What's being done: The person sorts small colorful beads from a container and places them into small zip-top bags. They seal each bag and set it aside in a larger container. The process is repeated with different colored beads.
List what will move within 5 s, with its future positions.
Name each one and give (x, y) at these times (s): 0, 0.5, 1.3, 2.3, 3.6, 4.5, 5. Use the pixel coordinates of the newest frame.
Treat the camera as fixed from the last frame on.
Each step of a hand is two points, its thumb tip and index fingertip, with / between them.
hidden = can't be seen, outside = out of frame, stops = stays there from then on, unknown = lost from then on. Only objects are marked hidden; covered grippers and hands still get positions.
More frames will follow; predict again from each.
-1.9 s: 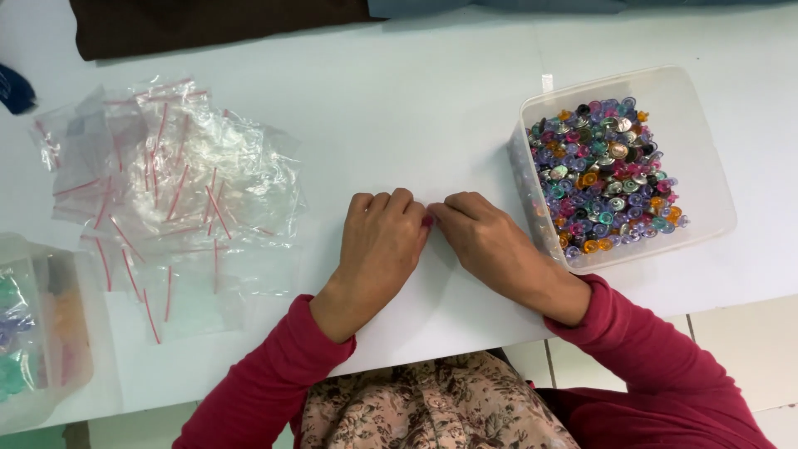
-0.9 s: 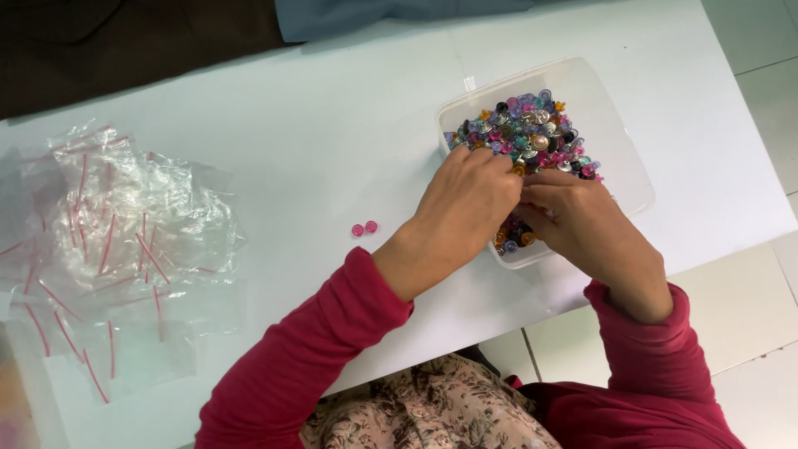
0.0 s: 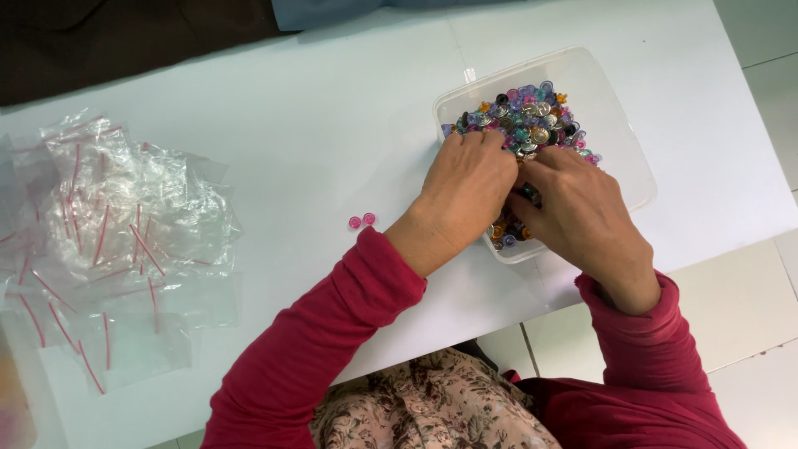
pink bead: hidden (400, 196) hidden (346, 229) stops
pink bead: hidden (453, 200) (363, 232) stops
pink bead: hidden hidden hidden hidden (501, 159) (361, 208) (357, 209)
left hand: (489, 176)/(495, 187) (401, 204)/(397, 191) (346, 236)/(342, 213) (529, 142)/(529, 145) (478, 181)/(477, 161) (339, 218)/(336, 203) (438, 170)/(442, 156)
right hand: (520, 194)/(531, 196) (454, 204)/(458, 194) (370, 226)/(363, 215) (551, 155)/(545, 140) (500, 174)/(493, 153) (369, 215)/(345, 207) (491, 220)/(465, 210)

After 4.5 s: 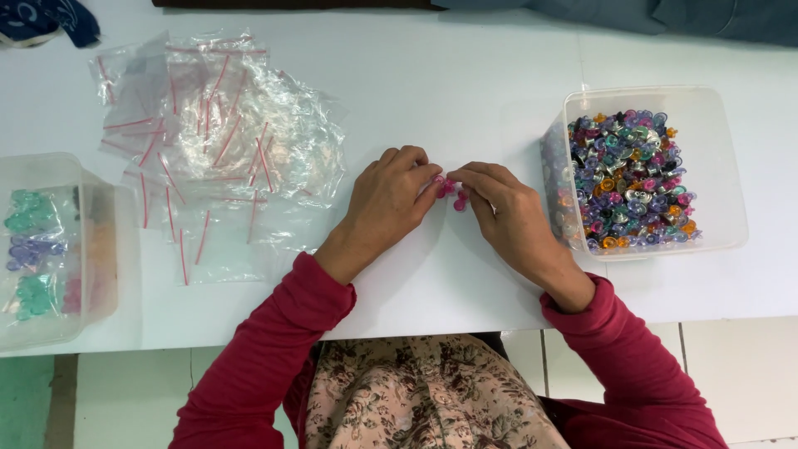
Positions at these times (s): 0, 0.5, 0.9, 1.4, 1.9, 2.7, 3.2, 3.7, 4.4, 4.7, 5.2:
pink bead: (439, 182) (450, 180) (460, 178) stops
pink bead: (449, 185) (460, 182) (470, 181) stops
pink bead: hidden hidden hidden hidden hidden (507, 162) (439, 181) (435, 180) (428, 180) (428, 180) hidden
pink bead: hidden hidden hidden hidden hidden (561, 181) (462, 183) (452, 182) (439, 180) (439, 180) hidden
left hand: (438, 185)/(435, 172) (567, 157)/(572, 145) (630, 176)/(624, 173) (631, 177)/(627, 163) (621, 169)/(609, 163) (507, 173)/(511, 159) (442, 186)/(440, 167) (524, 154)/(528, 136) (567, 195)/(587, 210) (601, 177)/(619, 190) (445, 189)/(452, 173)
right hand: (472, 188)/(453, 174) (607, 213)/(587, 198) (650, 188)/(645, 173) (648, 171)/(657, 160) (649, 164)/(651, 161) (568, 185)/(568, 177) (467, 182)/(464, 175) (530, 229)/(523, 213) (689, 211)/(650, 186) (679, 185)/(677, 172) (498, 224)/(489, 209)

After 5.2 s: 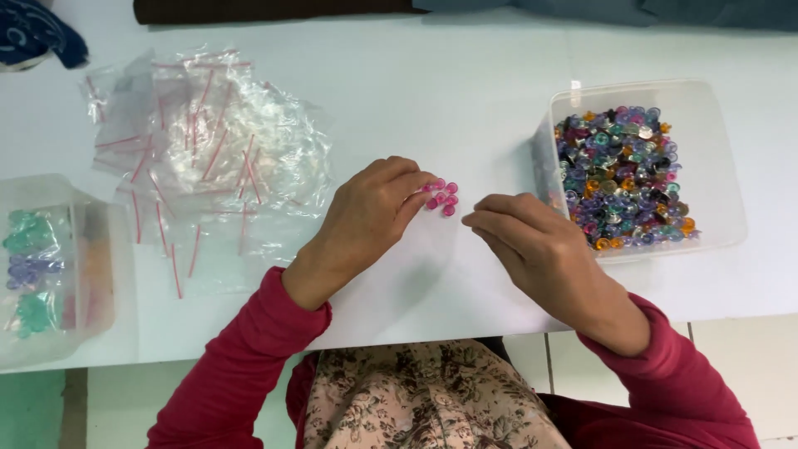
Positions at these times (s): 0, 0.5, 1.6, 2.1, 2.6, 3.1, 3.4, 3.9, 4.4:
small clear zip bag with red seal: (272, 232) (272, 232) (272, 232) (272, 232) (267, 238) (270, 232) (266, 221) (354, 171) (391, 168)
left hand: (426, 195)/(433, 179) (418, 204)/(425, 187) (485, 186)/(501, 178) (218, 220)/(222, 204) (221, 244)/(224, 228) (242, 225)/(246, 213) (267, 219)/(264, 213) (349, 180)/(345, 179) (388, 176)/(377, 178)
right hand: (478, 230)/(467, 215) (450, 201)/(436, 187) (502, 209)/(490, 203) (328, 225)/(317, 222) (297, 202)/(299, 190) (288, 201)/(289, 198) (287, 220)/(282, 216) (389, 177)/(376, 165) (405, 179)/(398, 162)

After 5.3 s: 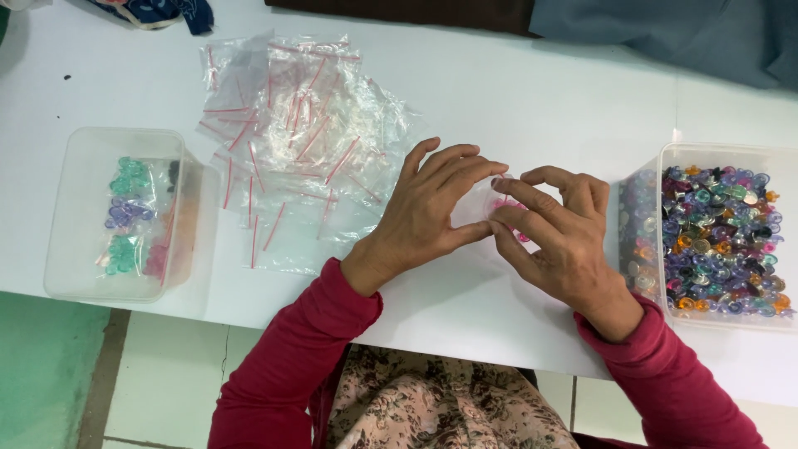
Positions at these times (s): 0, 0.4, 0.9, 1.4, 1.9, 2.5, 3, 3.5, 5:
small clear zip bag with red seal: (483, 202) (473, 189) (471, 193) (474, 198) (459, 173) (477, 196) (467, 180) (475, 197) (471, 185)
left hand: (501, 228)/(504, 168) (496, 218)/(493, 160) (492, 220)/(490, 164) (494, 225)/(491, 169) (487, 200)/(469, 137) (497, 221)/(495, 170) (488, 203)/(479, 147) (493, 222)/(489, 168) (488, 211)/(483, 158)
right hand: (493, 213)/(494, 217) (542, 181)/(527, 176) (507, 212)/(511, 204) (505, 197)/(505, 182) (509, 201)/(507, 194) (515, 193)/(514, 183) (520, 210)/(520, 203) (526, 190)/(516, 185) (517, 215)/(512, 204)

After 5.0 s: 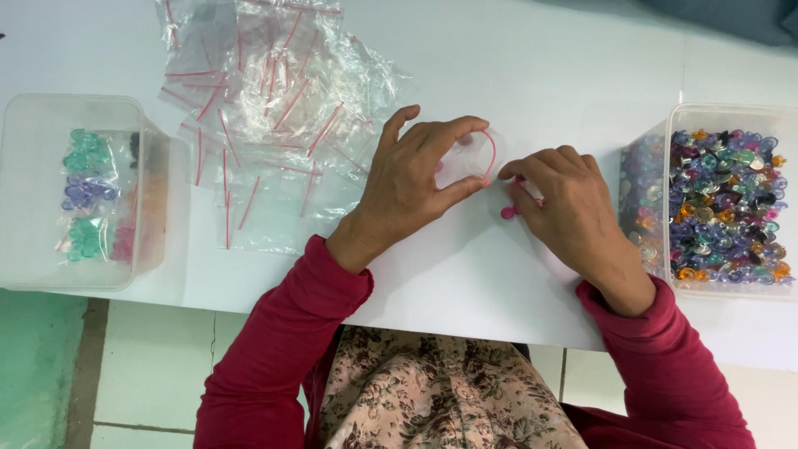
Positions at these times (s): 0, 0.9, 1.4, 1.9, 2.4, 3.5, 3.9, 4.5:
small clear zip bag with red seal: (468, 156) (465, 153) (481, 179) (476, 165) (479, 171) (466, 151) (485, 182) (474, 165)
left hand: (485, 183)/(480, 125) (486, 180)/(478, 120) (501, 200)/(497, 152) (500, 190)/(490, 137) (499, 194)/(492, 142) (493, 168)/(476, 121) (498, 204)/(499, 157) (496, 189)/(486, 135)
right hand: (515, 187)/(510, 176) (510, 214)/(512, 197) (518, 182)/(521, 166) (526, 188)/(525, 195) (540, 167)/(534, 158) (533, 203)/(530, 198) (528, 185)/(528, 176) (529, 214)/(518, 212)

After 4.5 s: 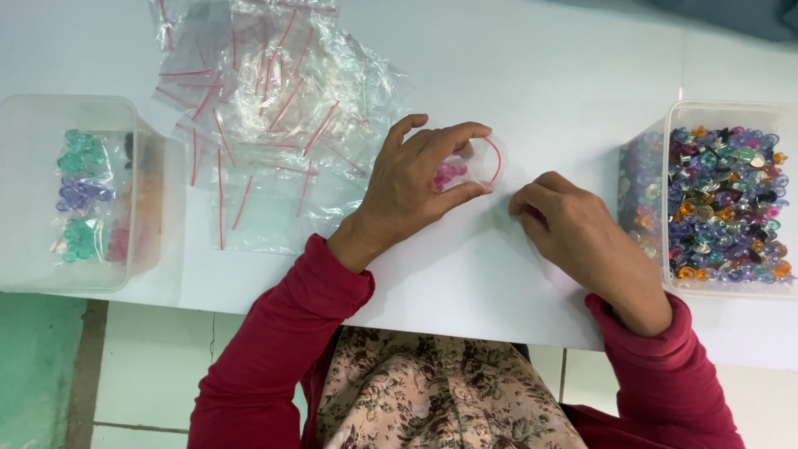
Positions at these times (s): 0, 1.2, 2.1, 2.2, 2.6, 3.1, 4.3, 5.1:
small clear zip bag with red seal: (470, 165) (485, 168) (511, 163) (512, 166) (509, 171) (523, 167) (513, 181) (515, 174)
left hand: (493, 188)/(482, 134) (478, 180)/(510, 158) (492, 183)/(487, 177) (492, 185)/(484, 179) (492, 186)/(488, 181) (496, 178)/(495, 164) (490, 185)/(482, 189) (491, 183)/(487, 186)
right hand: (527, 213)/(515, 212) (517, 179)/(537, 116) (496, 179)/(499, 152) (492, 187)/(498, 152) (474, 210)/(479, 173) (493, 187)/(497, 168) (505, 176)/(505, 180) (500, 179)/(503, 179)

